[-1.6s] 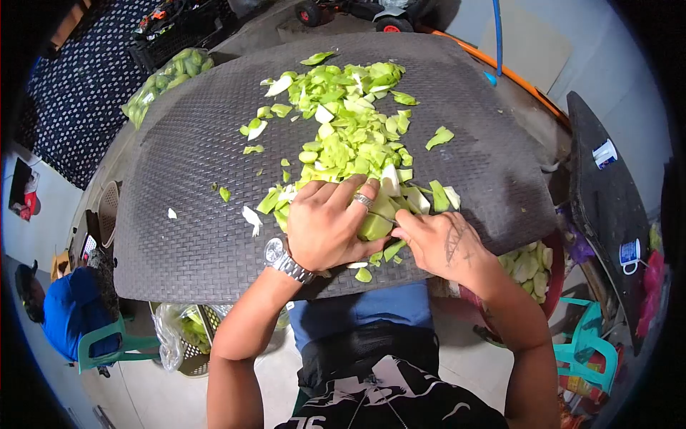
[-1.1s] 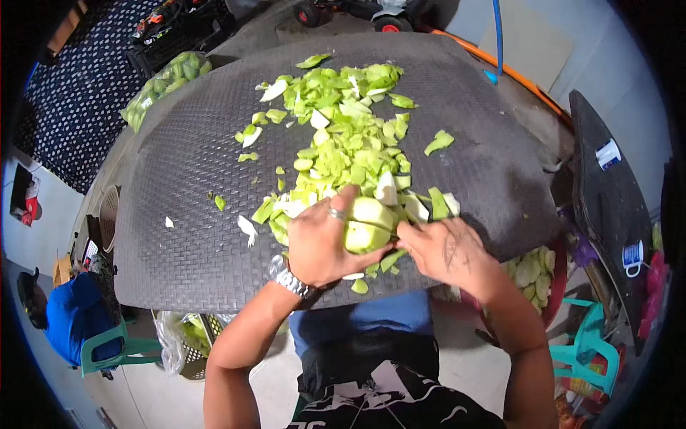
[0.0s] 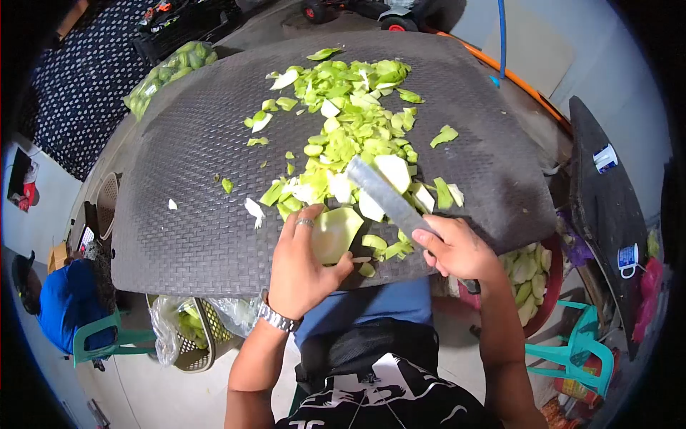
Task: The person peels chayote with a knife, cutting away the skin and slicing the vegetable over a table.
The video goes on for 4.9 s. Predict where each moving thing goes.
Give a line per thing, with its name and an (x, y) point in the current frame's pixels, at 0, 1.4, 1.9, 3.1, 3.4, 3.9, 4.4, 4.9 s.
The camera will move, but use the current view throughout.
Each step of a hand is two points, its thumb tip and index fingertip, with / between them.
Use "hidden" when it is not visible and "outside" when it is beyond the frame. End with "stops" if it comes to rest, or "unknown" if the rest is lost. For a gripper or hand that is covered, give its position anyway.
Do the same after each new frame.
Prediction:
large steel knife with dark handle: (405, 217) (361, 257) (339, 278) (424, 148) (412, 207) (389, 297) (382, 298) (382, 299)
peeled chayote half: (334, 234) (323, 238) (335, 238) (318, 257) (316, 249) (321, 245) (332, 253) (321, 244)
left hand: (346, 258)/(320, 209) (299, 216)/(314, 203) (312, 227)/(331, 220) (286, 240)/(318, 225) (273, 222)/(321, 213) (277, 215)/(319, 210) (299, 218)/(353, 224) (277, 211)/(329, 211)
right hand: (415, 236)/(423, 244) (357, 286)/(389, 219) (338, 299)/(366, 218) (441, 146)/(441, 158) (416, 223)/(413, 223) (399, 317)/(395, 268) (390, 315)/(386, 268) (395, 320)/(386, 276)

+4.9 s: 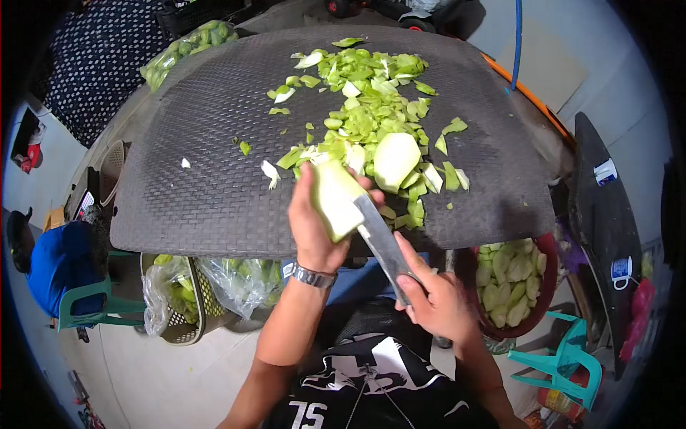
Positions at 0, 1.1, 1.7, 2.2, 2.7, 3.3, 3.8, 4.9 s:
large steel knife with dark handle: (391, 261) (374, 262) (372, 261) (367, 250) (342, 207) (341, 191) (346, 218) (342, 209)
peeled chayote half: (339, 199) (340, 199) (341, 198) (351, 212) (326, 170) (317, 161) (305, 162) (313, 178)
left hand: (302, 163)/(349, 170) (299, 169)/(340, 167) (298, 171)/(342, 167) (295, 192)/(345, 179) (280, 144)/(320, 145) (272, 136)/(309, 135) (263, 143)/(303, 130) (263, 169)/(307, 150)
right hand: (403, 284)/(397, 238) (390, 293)/(379, 258) (386, 290)/(378, 255) (381, 275)/(375, 242) (361, 238)/(352, 200) (365, 220)/(356, 188) (359, 252)/(353, 209) (354, 228)/(358, 198)

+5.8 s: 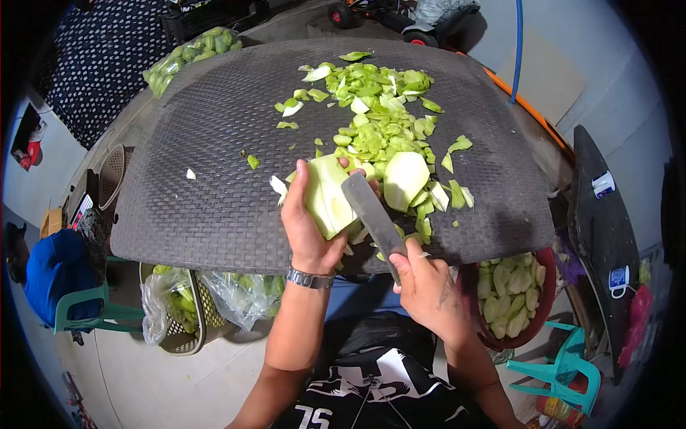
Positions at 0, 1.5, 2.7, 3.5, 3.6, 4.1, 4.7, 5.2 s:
large steel knife with dark handle: (386, 238) (398, 217) (500, 238) (461, 188) (443, 189) (397, 217) (386, 188) (417, 163)
peeled chayote half: (405, 179) (405, 179) (405, 179) (426, 181) (416, 183) (396, 196) (399, 225) (348, 203)
left hand: (295, 163)/(343, 161) (295, 163)/(325, 162) (460, 316)/(460, 314) (428, 197)/(416, 164) (429, 203)/(420, 178) (395, 230)/(380, 184) (417, 245)/(405, 215) (355, 212)/(336, 181)
right hand: (394, 260)/(402, 254) (401, 214)/(388, 227) (498, 242)/(490, 247) (447, 203)/(462, 186) (431, 219)/(457, 177) (398, 232)/(413, 178) (397, 196)/(403, 181) (425, 162)/(434, 171)

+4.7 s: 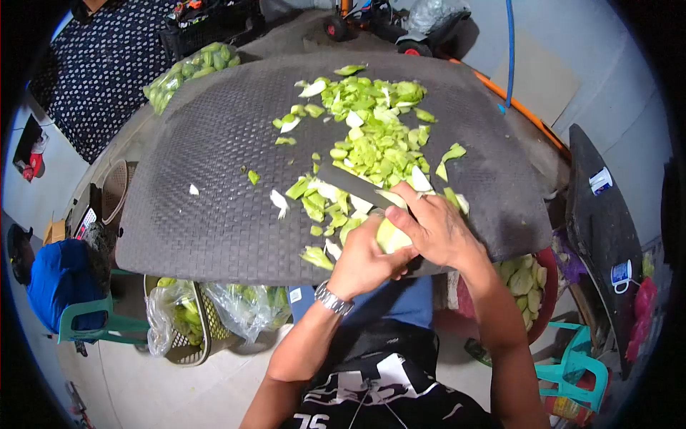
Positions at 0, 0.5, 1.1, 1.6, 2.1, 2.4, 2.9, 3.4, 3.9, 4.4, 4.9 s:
large steel knife with dark handle: (379, 198) (410, 173) (413, 218) (415, 234) (405, 248) (398, 254) (395, 268) (394, 268) (391, 266) (391, 264) (390, 257)
peeled chayote half: (393, 234) (343, 214) (295, 190) (328, 197) (325, 211) (333, 210) (333, 213) (334, 214) (341, 217) (349, 210) (357, 215)
left hand: (412, 252)/(399, 224) (351, 222)/(332, 194) (278, 185)/(286, 171) (299, 181)/(316, 173) (287, 184)/(323, 178) (294, 183)/(334, 178) (289, 179)/(337, 175) (292, 177)/(342, 178) (303, 176)/(362, 183) (310, 180)/(343, 161) (332, 184)/(357, 171)
right hand: (390, 206)/(397, 191) (418, 172)/(428, 181) (416, 225)/(407, 226) (414, 244)/(409, 237) (406, 266)/(404, 239) (398, 280)/(404, 227) (396, 289)/(402, 239) (399, 290)/(404, 240) (399, 289)/(401, 241) (394, 286)/(399, 240) (394, 278)/(399, 232)

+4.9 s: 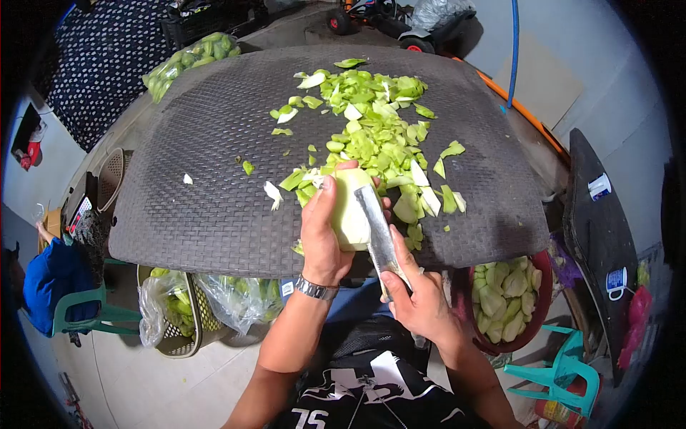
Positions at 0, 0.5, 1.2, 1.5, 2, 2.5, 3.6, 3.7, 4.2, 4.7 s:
large steel knife with dark handle: (384, 253) (382, 255) (355, 263) (354, 266) (353, 263) (355, 250) (381, 252) (382, 253) (386, 263) (378, 258)
peeled chayote half: (350, 209) (348, 209) (323, 197) (324, 199) (324, 205) (337, 219) (321, 198) (321, 199) (326, 200) (339, 203)
left hand: (326, 176)/(353, 164) (317, 175)/(339, 160) (280, 175)/(314, 161) (278, 177)/(313, 162) (275, 183)/(311, 166) (287, 207)/(321, 180) (282, 169)/(317, 154) (282, 168)/(320, 154) (288, 171)/(324, 158) (308, 172)/(347, 164)
right hand: (387, 275)/(394, 228) (382, 283)/(389, 232) (374, 301)/(362, 268) (372, 305)/(361, 272) (370, 296)/(359, 260) (370, 281)/(363, 247) (391, 277)/(389, 228) (392, 278)/(390, 230) (397, 293)/(397, 245) (385, 282)/(385, 239)

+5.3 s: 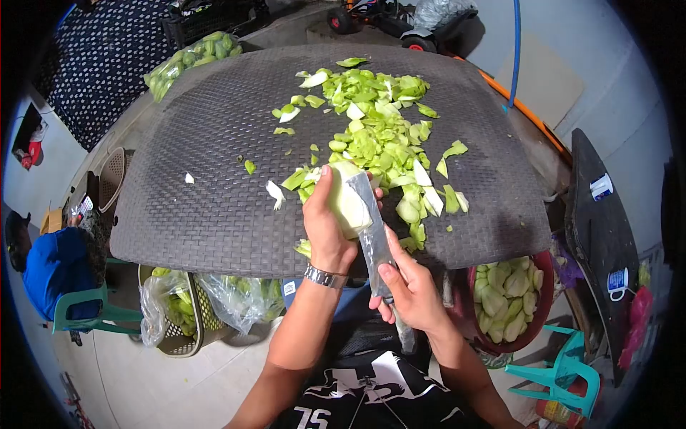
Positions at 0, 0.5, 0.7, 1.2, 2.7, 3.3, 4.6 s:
large steel knife with dark handle: (376, 250) (390, 261) (411, 223) (465, 220) (443, 220) (443, 216) (441, 214)
peeled chayote half: (345, 199) (331, 189) (325, 190) (408, 260) hidden hidden hidden
left hand: (319, 167)/(348, 166) (300, 158)/(327, 155) (301, 165)/(324, 157) (410, 262)/(409, 237) (251, 299)/(246, 304) (249, 314)/(248, 316) (264, 292)/(257, 285)
right hand: (380, 271)/(380, 231) (396, 265)/(386, 233) (409, 233)/(414, 195) (462, 234)/(474, 196) (437, 223)/(437, 214) (437, 223)/(437, 215) (441, 217)/(439, 217)

